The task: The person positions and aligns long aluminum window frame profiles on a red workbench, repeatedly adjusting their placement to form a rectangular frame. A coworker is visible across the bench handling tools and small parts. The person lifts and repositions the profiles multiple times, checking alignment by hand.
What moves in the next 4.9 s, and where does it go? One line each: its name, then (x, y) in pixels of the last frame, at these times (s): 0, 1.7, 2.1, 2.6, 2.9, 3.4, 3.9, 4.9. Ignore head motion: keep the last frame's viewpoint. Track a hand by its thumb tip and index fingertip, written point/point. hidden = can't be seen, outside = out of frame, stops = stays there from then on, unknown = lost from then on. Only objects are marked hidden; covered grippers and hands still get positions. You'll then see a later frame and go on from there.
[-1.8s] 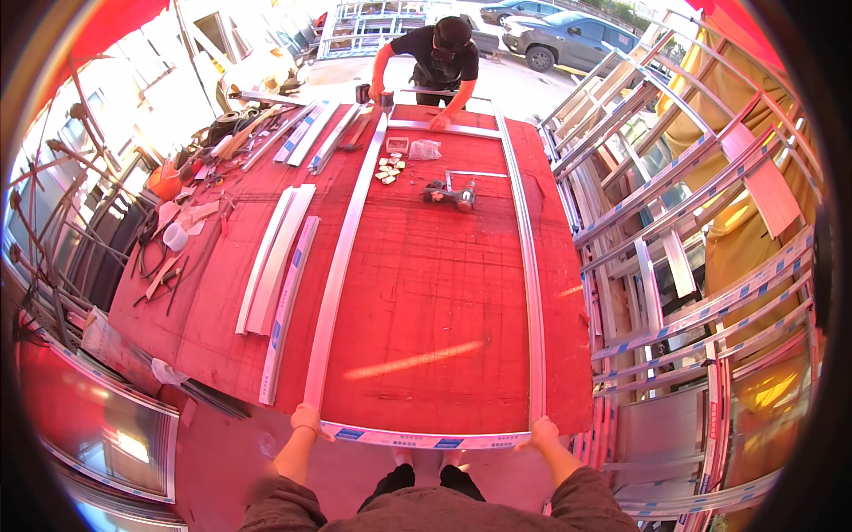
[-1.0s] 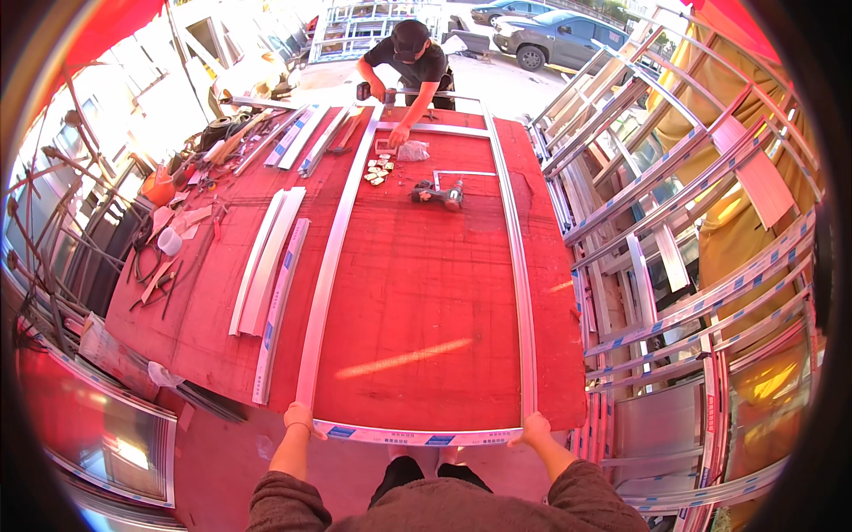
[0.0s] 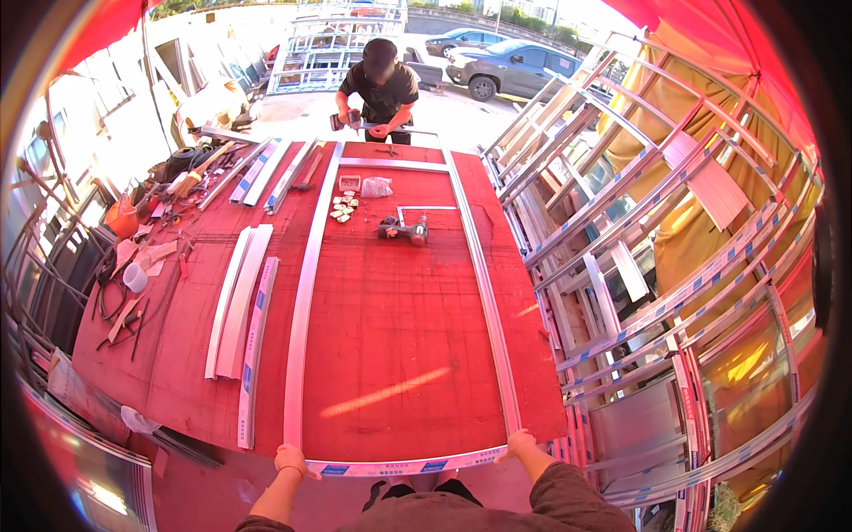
rectangular aluminum window frame: (406, 467) (408, 469) (406, 468) (400, 469) (419, 471) (540, 427) (646, 419) (656, 415)
left hand: (317, 481)/(279, 446) (317, 480)/(279, 448) (312, 476)/(278, 449) (280, 445)/(259, 426) (304, 457)/(282, 404) (694, 370)/(675, 369) (741, 323)/(737, 317) (729, 305)/(711, 304)
right hand: (496, 466)/(521, 433) (494, 463)/(517, 438) (494, 463)/(516, 441) (497, 461)/(514, 443) (503, 458)/(516, 439) (532, 440)/(535, 430) (732, 326)/(718, 301) (767, 317)/(741, 346)

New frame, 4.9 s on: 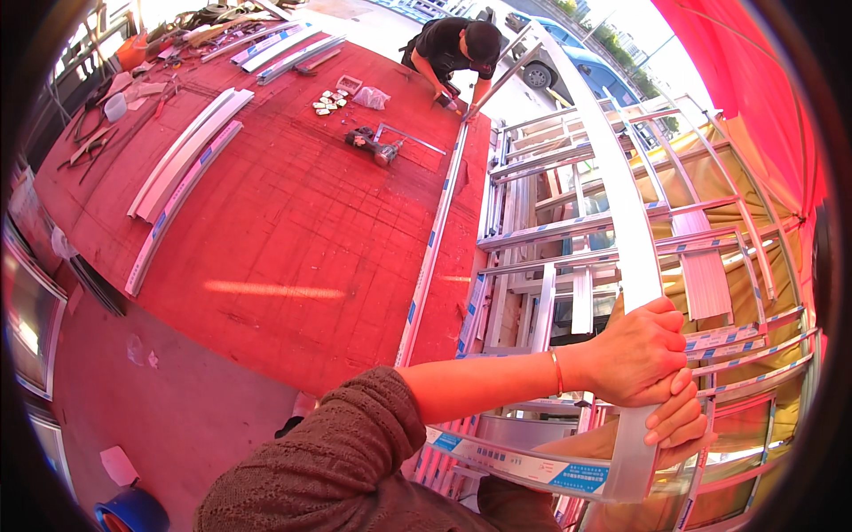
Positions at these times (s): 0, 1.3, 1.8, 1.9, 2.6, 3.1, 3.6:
rectangular aluminum window frame: (516, 464) (523, 466) (498, 457) (495, 460) (504, 482) outside outside
left hand: (674, 386)/(653, 370) (671, 363)/(652, 361) (625, 372)/(666, 318) (618, 307)/(657, 273) (635, 225)/(648, 228) (656, 295)/(672, 305) (688, 449)/(697, 454)
right hand: (712, 431)/(664, 446) (451, 458)/(468, 433) (408, 427)/(423, 417) (405, 426)/(418, 417) (406, 424)/(408, 422) (417, 469)/(417, 467) outside

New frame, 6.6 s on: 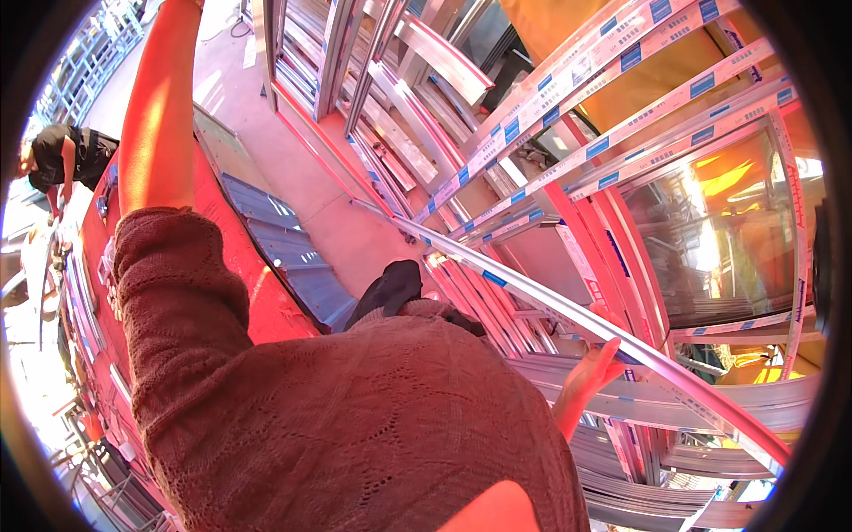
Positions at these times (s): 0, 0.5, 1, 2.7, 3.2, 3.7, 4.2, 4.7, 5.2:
rectangular aluminum window frame: (559, 306) (538, 288) (487, 221) (510, 142) stops
right hand: (618, 340)/(620, 316) (660, 306)/(639, 262) (778, 264)/(737, 204) (597, 62)/(616, 83) (758, 106)/(743, 96) unknown

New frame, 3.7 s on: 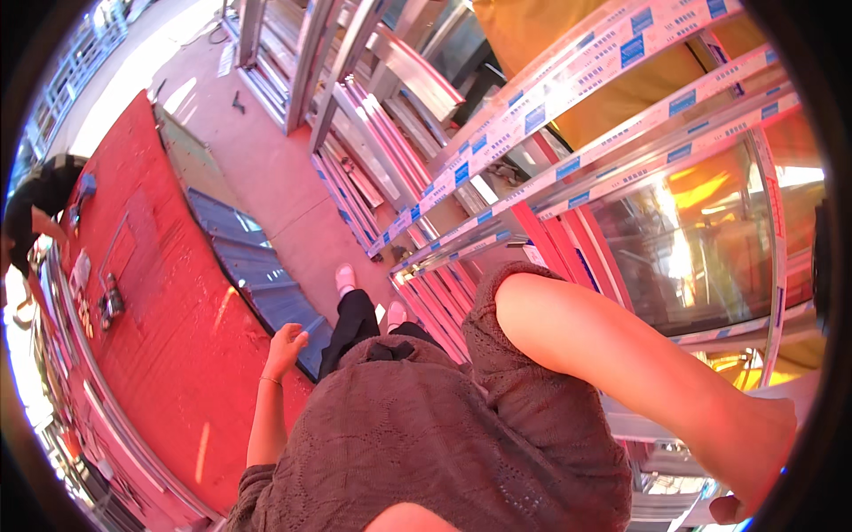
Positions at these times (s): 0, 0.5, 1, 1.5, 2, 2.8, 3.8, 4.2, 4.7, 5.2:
short aluminum profile with blue labels: hidden (151, 459) (151, 459) (151, 459) (151, 459) (151, 459) (149, 451) (151, 446) (163, 477) outside
left hand: (304, 333)/(300, 327) (336, 408)/(330, 405) (360, 458)/(352, 456) (382, 483)/(379, 482) outside unknown
right hand: (769, 445)/(752, 453) (372, 336)/(371, 340) (329, 432)/(330, 432) (295, 461)/(298, 459) (316, 511)/(323, 509) (261, 515)/(261, 513) (261, 525)/(262, 521) (281, 530)/(282, 525) (265, 525)/(263, 516) outside

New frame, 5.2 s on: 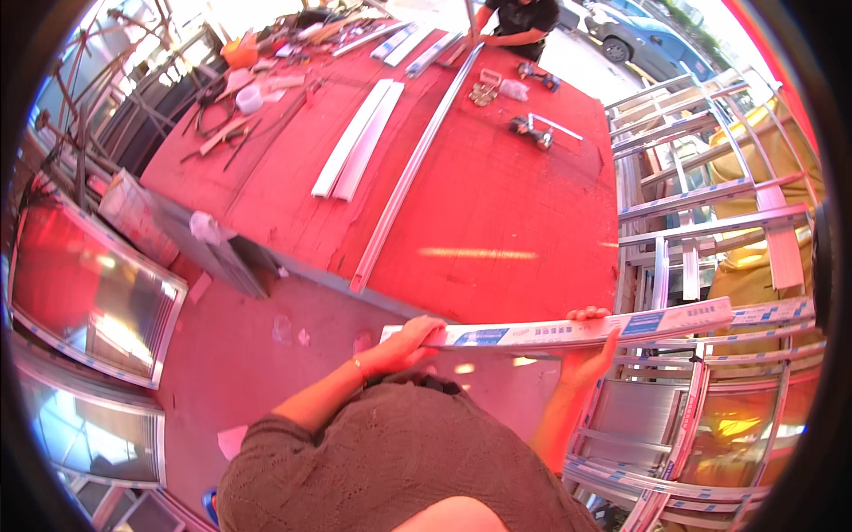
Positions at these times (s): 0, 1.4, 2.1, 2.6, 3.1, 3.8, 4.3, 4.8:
short aluminum profile with blue labels: (552, 332) (443, 278) (437, 263) (424, 245) (458, 261) (461, 280) (444, 299) (444, 311)
long aluminum profile: (414, 160) (414, 160) (414, 160) (414, 160) (414, 160) (414, 181) (408, 185) (407, 188)
left hand: (433, 351)/(442, 328) (372, 291)/(381, 271) (367, 292)/(368, 267) (356, 306)/(350, 277) (362, 301)/(355, 268) (369, 298)/(367, 275) (362, 301)/(364, 280) (357, 311)/(362, 285)
right hand: (618, 327)/(600, 313) (431, 239)/(433, 246) (345, 210)/(361, 220) (372, 199)/(375, 215) (368, 203)/(369, 219) (357, 219)/(365, 230) (346, 232)/(358, 243) (357, 247)/(368, 259)

